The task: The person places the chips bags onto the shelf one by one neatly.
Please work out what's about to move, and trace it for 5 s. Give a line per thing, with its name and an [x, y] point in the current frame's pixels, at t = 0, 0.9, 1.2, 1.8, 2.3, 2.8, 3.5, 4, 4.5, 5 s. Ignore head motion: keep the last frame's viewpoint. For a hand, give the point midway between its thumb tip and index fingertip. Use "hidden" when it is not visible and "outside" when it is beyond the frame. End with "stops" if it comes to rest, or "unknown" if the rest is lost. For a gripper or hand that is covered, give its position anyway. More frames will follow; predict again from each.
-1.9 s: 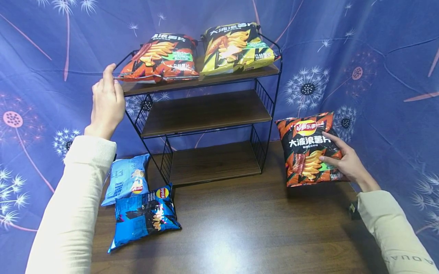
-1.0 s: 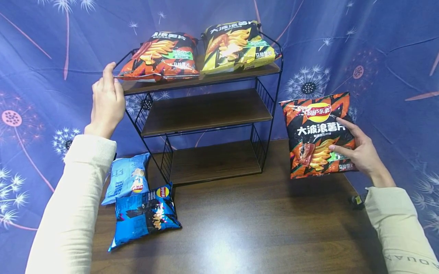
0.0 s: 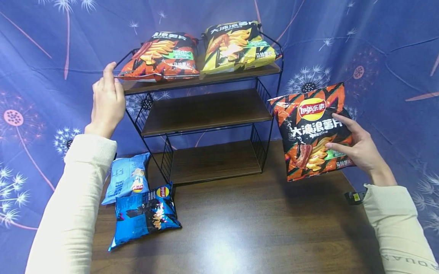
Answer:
orange and black chips bag: [313, 132] [275, 138] [263, 137] [248, 126] [241, 113] [238, 107] [235, 103] [230, 104] [233, 103] [234, 104]
right hand: [338, 131] [299, 134] [284, 131] [266, 113] [257, 99] [254, 91] [250, 90] [239, 100] [239, 111] [241, 109]

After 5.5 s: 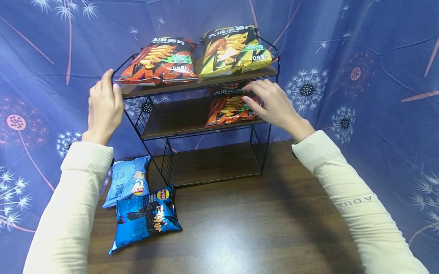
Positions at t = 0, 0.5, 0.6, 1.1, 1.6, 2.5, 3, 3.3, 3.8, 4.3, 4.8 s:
dark blue and black chips bag: [145, 218] [145, 218] [145, 218] [145, 218] [145, 218] [145, 218] [151, 215] stops
left hand: [115, 74] [109, 88] [109, 93] [108, 123] [132, 162] [159, 202] [161, 213] [162, 220] stops
right hand: [248, 93] [271, 68] [276, 63] [289, 44] [280, 49] [277, 49] stops

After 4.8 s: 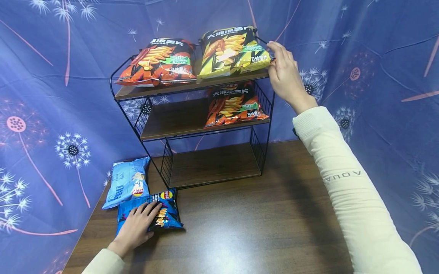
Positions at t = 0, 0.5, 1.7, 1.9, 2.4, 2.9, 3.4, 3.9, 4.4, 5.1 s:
dark blue and black chips bag: [152, 215] [155, 212] [158, 214] [157, 212] [155, 207] [155, 201] [156, 199] [157, 199] [159, 199] [160, 197]
left hand: [161, 221] [163, 217] [166, 203] [165, 200] [159, 196] [159, 189] [163, 196] [160, 195] [162, 193] [163, 190]

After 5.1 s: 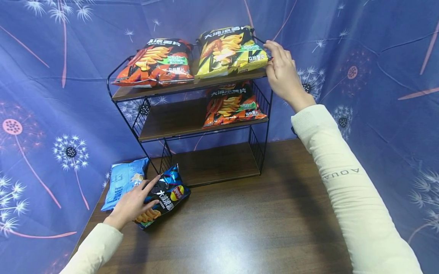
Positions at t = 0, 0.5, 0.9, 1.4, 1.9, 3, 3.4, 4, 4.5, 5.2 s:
dark blue and black chips bag: [159, 198] [158, 198] [158, 198] [160, 194] [163, 186] [158, 161] [156, 153] [157, 143] [161, 137] [166, 127]
left hand: [162, 190] [160, 194] [160, 195] [159, 193] [159, 187] [143, 162] [139, 152] [140, 137] [147, 125] [148, 112]

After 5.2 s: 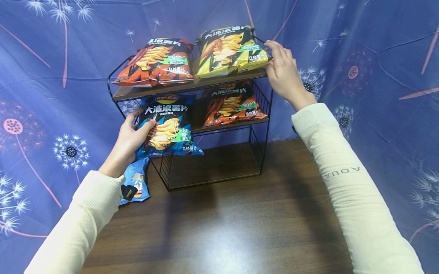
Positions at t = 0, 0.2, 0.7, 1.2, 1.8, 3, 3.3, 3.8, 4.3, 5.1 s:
dark blue and black chips bag: [167, 126] [169, 125] [171, 121] [173, 121] [173, 121] [174, 113] [173, 113] stops
left hand: [149, 111] [148, 111] [152, 114] [162, 112] [171, 119] [169, 108] [164, 108] [152, 112] [126, 127] [128, 166]

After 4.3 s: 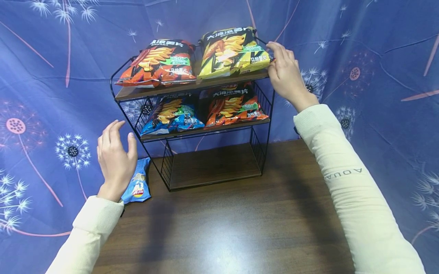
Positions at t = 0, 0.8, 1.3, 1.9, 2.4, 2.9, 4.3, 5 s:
left hand: [128, 127] [129, 166] [130, 182] [134, 196] [137, 199] [141, 195] [147, 198] [148, 195]

